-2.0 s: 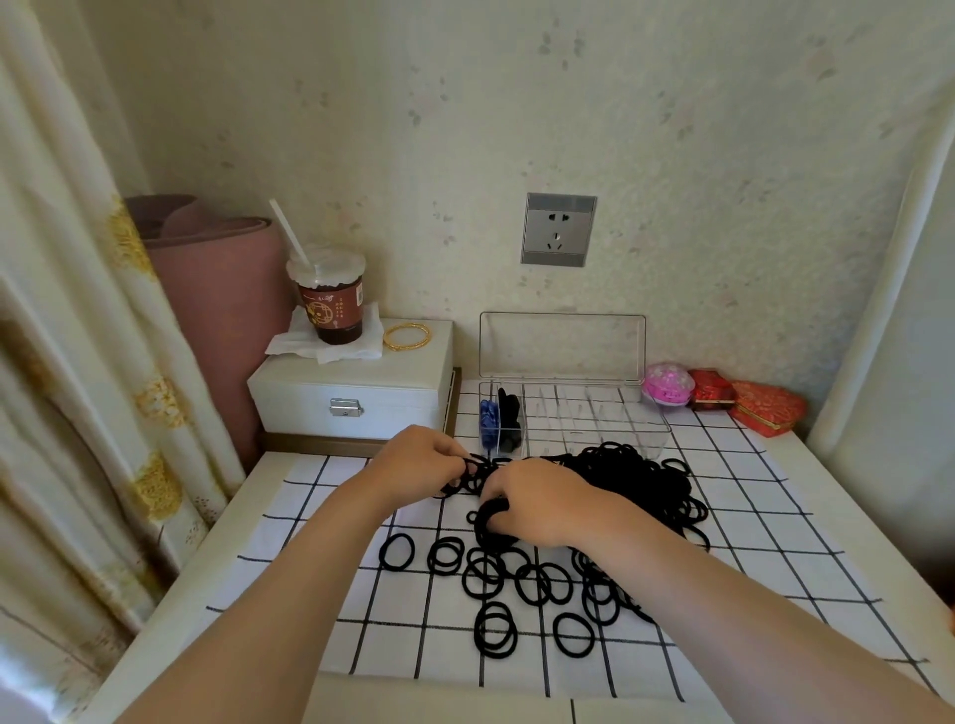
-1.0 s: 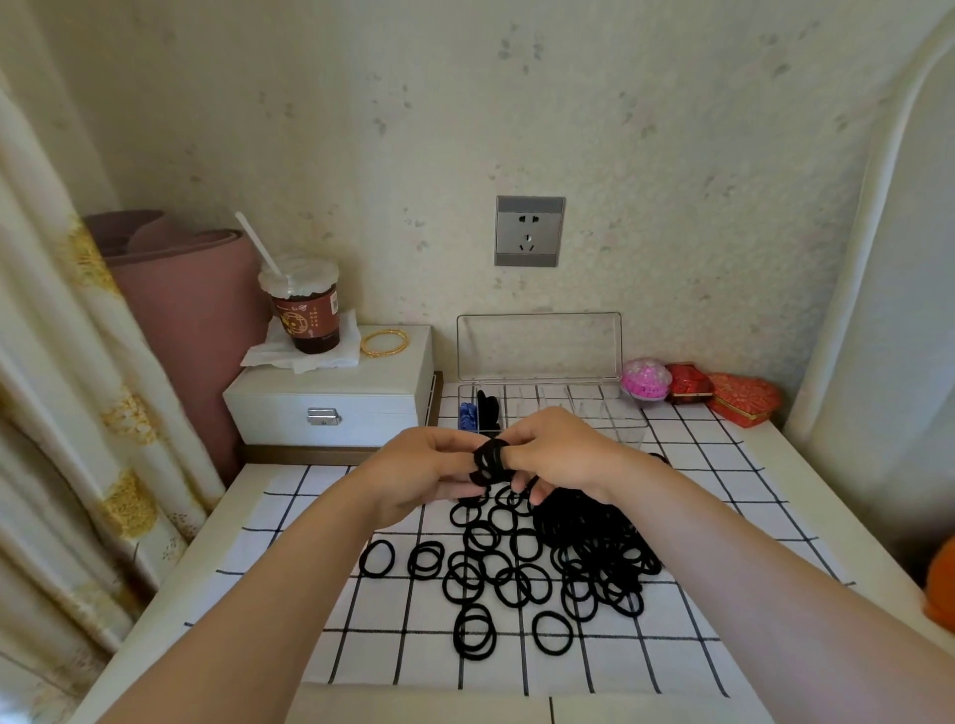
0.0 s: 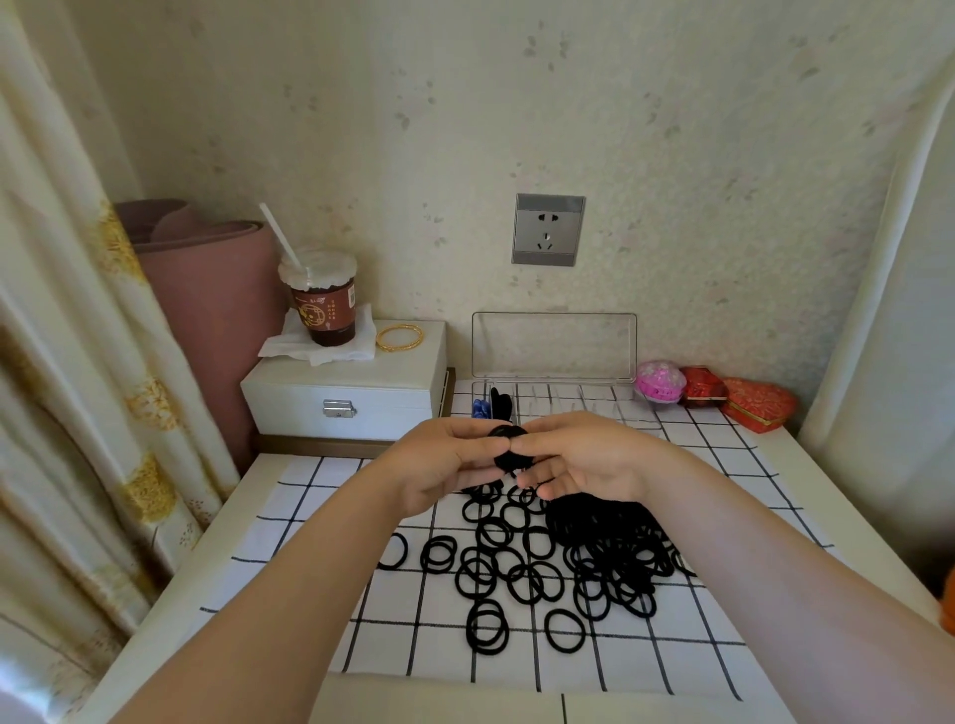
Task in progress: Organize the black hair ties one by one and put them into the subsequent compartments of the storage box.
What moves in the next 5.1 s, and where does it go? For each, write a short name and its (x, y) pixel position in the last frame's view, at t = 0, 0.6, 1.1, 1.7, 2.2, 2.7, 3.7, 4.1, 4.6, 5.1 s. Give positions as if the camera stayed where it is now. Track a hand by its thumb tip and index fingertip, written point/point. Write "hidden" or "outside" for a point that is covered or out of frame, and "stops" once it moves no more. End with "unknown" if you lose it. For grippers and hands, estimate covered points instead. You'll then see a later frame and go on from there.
bunch of black hair ties: (510, 449) (532, 393) (527, 415) (524, 434) stops
bunch of black hair ties: hidden hidden hidden hidden hidden hidden (500, 506) (521, 584) (519, 536) (486, 557)
left hand: (507, 448)/(518, 433) (493, 392)/(502, 383) (511, 443)/(506, 388) (521, 455)/(510, 395) (491, 472)/(507, 469) (441, 564)/(463, 554) (395, 538)/(396, 531) (456, 516)/(458, 516) (440, 506)/(457, 504) (438, 554)/(460, 551)
right hand: (506, 450)/(501, 447) (527, 391)/(533, 396) (521, 405)/(535, 398) (526, 442)/(518, 429) (532, 479)/(510, 485) (554, 562)/(525, 562) (503, 492)/(480, 489) (522, 570)/(489, 543) (516, 520)/(497, 519) (489, 541)/(478, 543)

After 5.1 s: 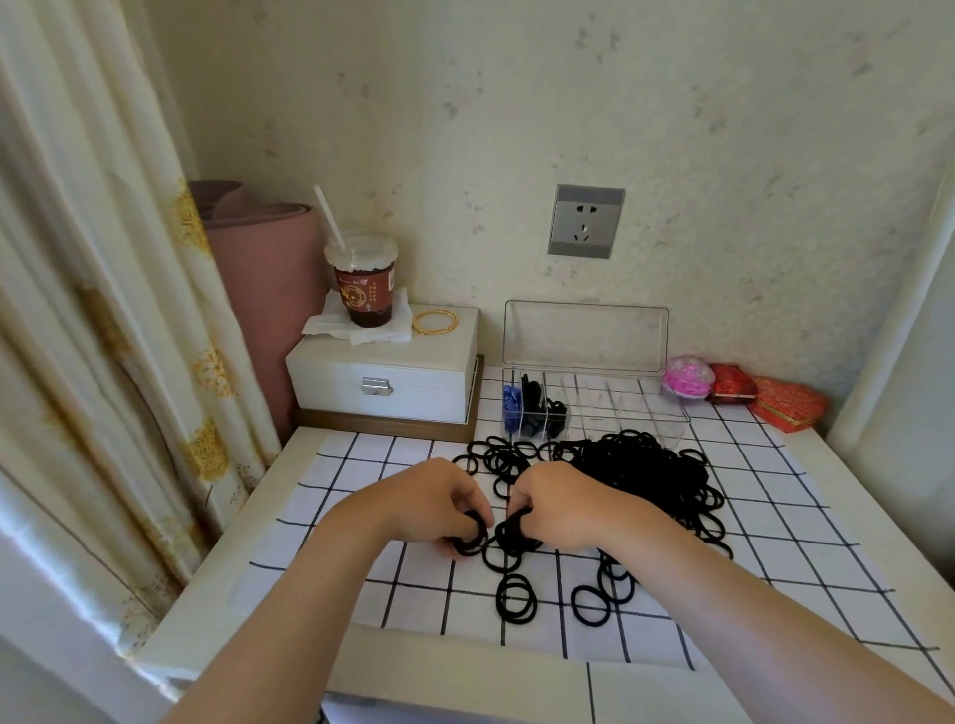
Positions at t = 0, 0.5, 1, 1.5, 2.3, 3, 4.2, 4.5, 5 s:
bunch of black hair ties: (515, 533) (544, 493) (530, 480) (536, 481) (565, 420) (559, 381) (553, 401) stops
left hand: (471, 527)/(491, 525) (488, 499)/(487, 502) (526, 477)/(541, 477) (532, 472)/(547, 468) (562, 414)/(570, 402) (524, 381)/(533, 358) (540, 410)/(540, 376) (539, 414)/(537, 371) (554, 451)/(560, 447)
right hand: (518, 518)/(507, 520) (551, 479)/(530, 468) (537, 468)/(517, 471) (530, 471)/(527, 457) (567, 410)/(551, 415) (554, 376)/(563, 382) (546, 418)/(542, 405) (547, 423)/(539, 408) (611, 458)/(588, 464)

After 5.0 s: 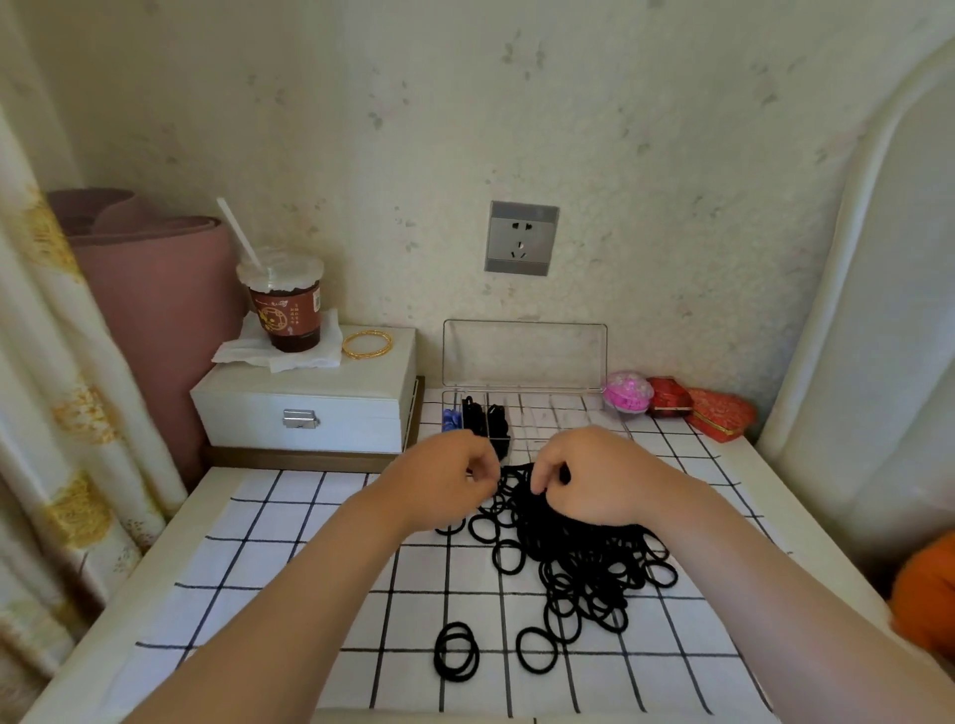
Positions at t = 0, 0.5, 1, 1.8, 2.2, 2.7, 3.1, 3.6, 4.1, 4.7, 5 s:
bunch of black hair ties: hidden hidden hidden (494, 493) (493, 484) (516, 474) (516, 476) (513, 449) (501, 421) (495, 423) (495, 427)
left hand: (496, 481)/(501, 476) (514, 529)/(521, 508) (491, 469)/(489, 469) (466, 486)/(493, 470) (473, 478)/(478, 463) (510, 475)/(527, 471) (519, 469)/(531, 458) (489, 397)/(497, 404) (475, 442)/(470, 394) (491, 450)/(493, 408) (488, 447)/(491, 411)
right hand: (554, 486)/(530, 494) (564, 542)/(534, 511) (542, 495)/(520, 469) (509, 506)/(509, 503) (513, 487)/(518, 488) (511, 476)/(514, 472) (511, 481)/(507, 471) (511, 448)/(517, 442) (496, 416)/(516, 432) (498, 428)/(507, 436) (512, 433)/(494, 424)

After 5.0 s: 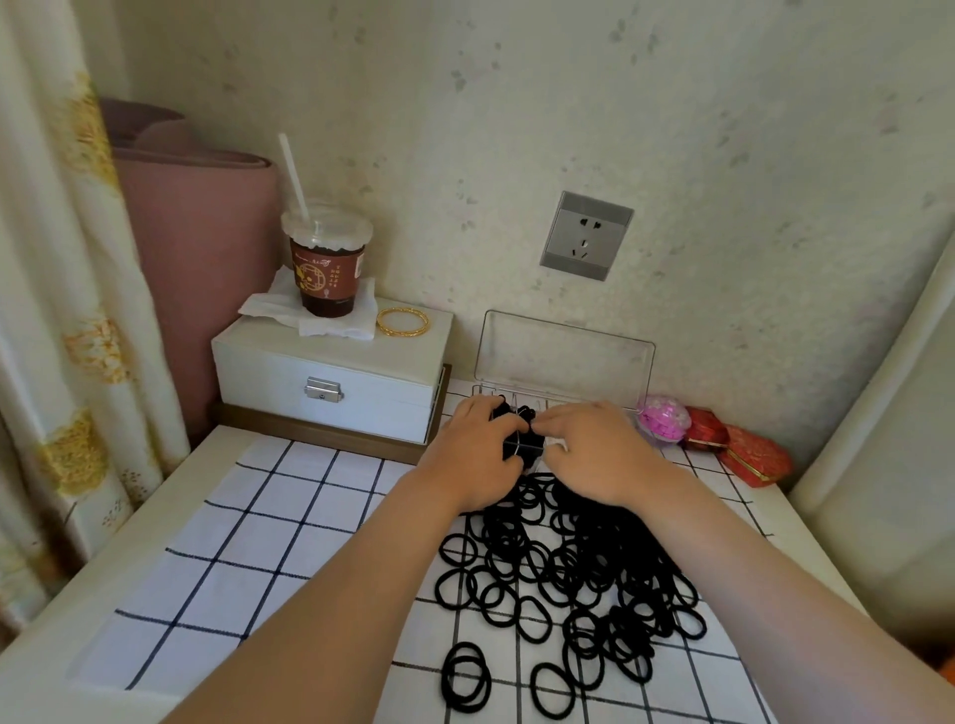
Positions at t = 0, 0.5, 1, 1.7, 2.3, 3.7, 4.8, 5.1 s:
bunch of black hair ties: hidden hidden hidden (506, 519) (526, 473) (514, 529) (517, 497) (516, 497)
left hand: (518, 453)/(525, 415) (514, 464)/(523, 406) (497, 464)/(517, 431) (486, 521)/(501, 481) (520, 461)/(520, 467) (486, 503)/(498, 502) (519, 477)/(530, 489) (515, 485)/(527, 480)
right hand: (548, 443)/(526, 430) (547, 437)/(536, 431) (558, 450)/(529, 423) (506, 523)/(500, 515) (530, 475)/(521, 472) (533, 546)/(515, 513) (518, 495)/(512, 484) (513, 496)/(513, 474)

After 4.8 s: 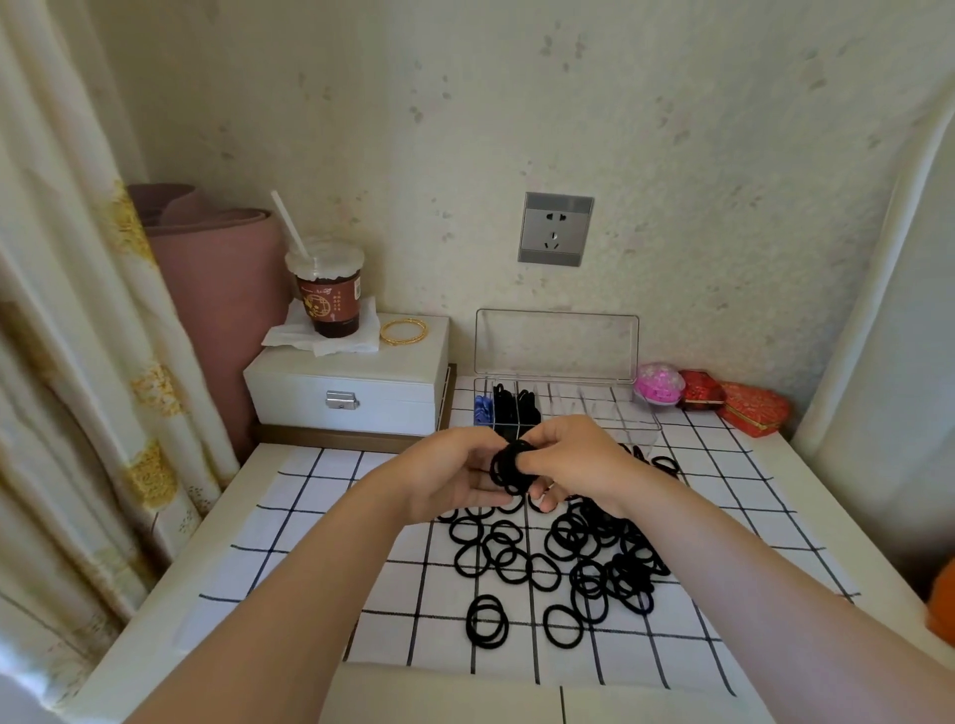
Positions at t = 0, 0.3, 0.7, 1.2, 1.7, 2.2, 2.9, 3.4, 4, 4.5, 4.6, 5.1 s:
bunch of black hair ties: (513, 467) (512, 467) (522, 445) (563, 399) (544, 407) (546, 407) (550, 418) stops
bunch of black hair ties: hidden hidden hidden hidden hidden hidden hidden hidden hidden (513, 538) (511, 520) (478, 536)
left hand: (513, 450)/(526, 459) (511, 458)/(523, 452) (516, 430)/(516, 423) (518, 393)/(532, 382) (523, 427)/(526, 381) (547, 430)/(552, 390) (543, 434)/(539, 379) (547, 511)/(538, 479) (505, 562)/(515, 504) (500, 540)/(496, 539) (490, 511)/(489, 516) (456, 534)/(471, 527)
right hand: (517, 467)/(511, 459) (511, 467)/(510, 449) (521, 441)/(518, 433) (559, 393)/(563, 393) (536, 395)/(551, 404) (569, 398)/(559, 378) (548, 426)/(539, 421) (549, 470)/(534, 444) (549, 546)/(529, 500) (526, 529)/(529, 532) (529, 520)/(530, 522) (506, 515)/(491, 507)

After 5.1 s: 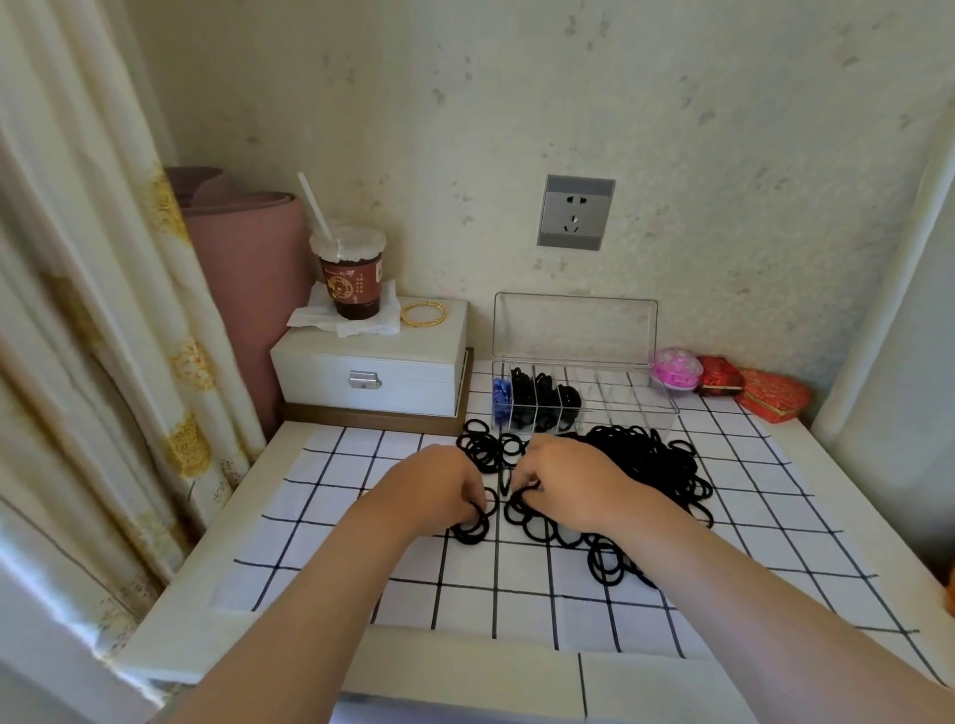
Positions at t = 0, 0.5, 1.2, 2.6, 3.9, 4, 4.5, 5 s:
bunch of black hair ties: (497, 512) (506, 481) (490, 466) (505, 482) (519, 451) (527, 448) stops
left hand: (476, 509)/(490, 503) (462, 466)/(481, 465) (444, 454)/(460, 437) (480, 478)/(484, 471) (514, 452)/(516, 450) (514, 447)/(527, 449) (508, 442)/(514, 439) (540, 442)/(545, 440)
right hand: (524, 492)/(509, 485) (549, 477)/(520, 481) (526, 455)/(507, 445) (541, 467)/(521, 461) (526, 454)/(515, 463) (537, 453)/(526, 462) (553, 448)/(538, 420) (539, 445)/(533, 430)

